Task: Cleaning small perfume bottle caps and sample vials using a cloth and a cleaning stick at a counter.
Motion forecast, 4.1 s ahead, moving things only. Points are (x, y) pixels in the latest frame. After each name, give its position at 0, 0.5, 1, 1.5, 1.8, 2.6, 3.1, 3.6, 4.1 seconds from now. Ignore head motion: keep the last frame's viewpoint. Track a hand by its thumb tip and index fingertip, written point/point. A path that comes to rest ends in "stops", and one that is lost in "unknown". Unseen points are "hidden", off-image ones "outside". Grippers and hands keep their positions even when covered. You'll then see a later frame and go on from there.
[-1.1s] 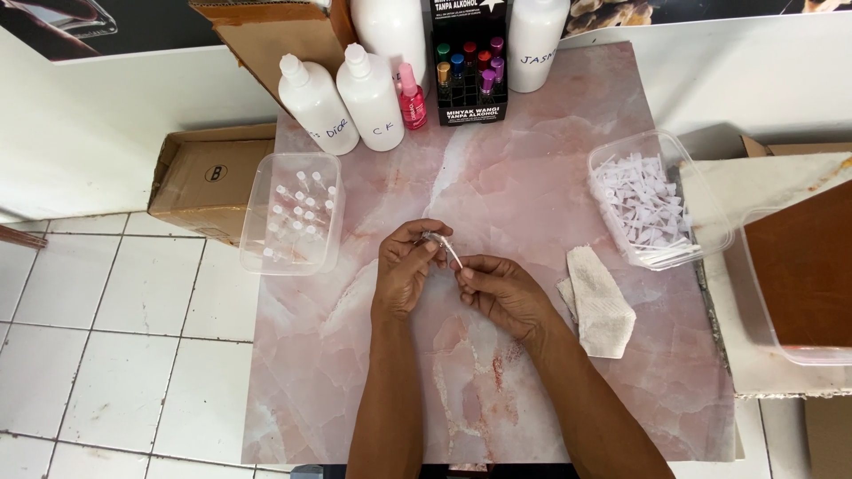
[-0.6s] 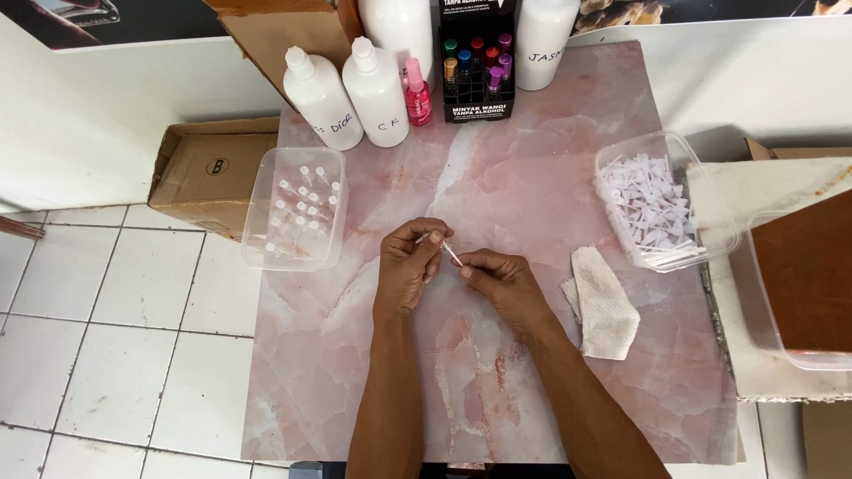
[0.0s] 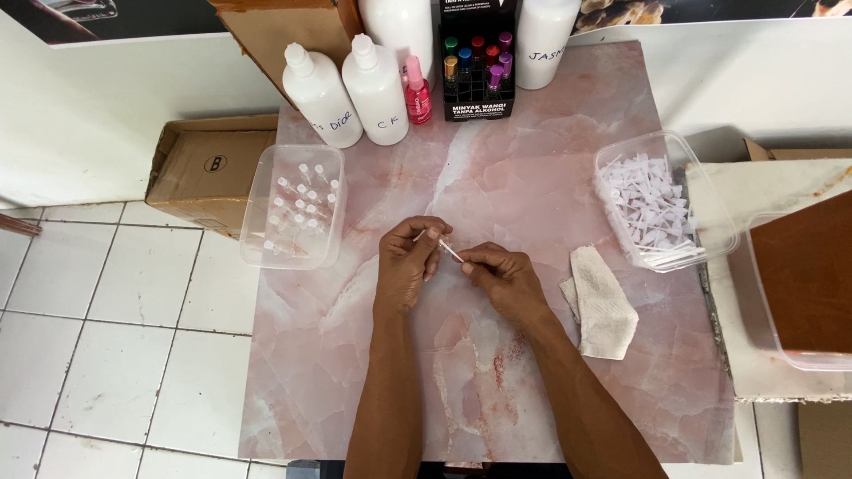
white cotton swab: (454, 254) (462, 246) (467, 242) (518, 223) (513, 229) (475, 234) (474, 241) (465, 240) (467, 249)
small clear vial: (422, 236) (438, 246) (443, 236) (467, 234) (476, 238) (449, 231) (452, 234) (440, 223) (452, 241)
left hand: (437, 227)/(440, 227) (445, 227)/(450, 230) (456, 238)/(454, 226) (466, 239)/(457, 228) (471, 244)/(464, 233) (464, 239)/(450, 224) (463, 238)/(456, 219) (446, 228)/(435, 212) (456, 217)/(463, 238)
right hand: (461, 264)/(453, 256) (484, 243)/(470, 245) (475, 250)/(469, 245) (502, 232)/(509, 225) (495, 233)/(501, 230) (485, 243)/(481, 234) (491, 241)/(482, 245) (474, 255)/(472, 251) (474, 252)/(466, 251)

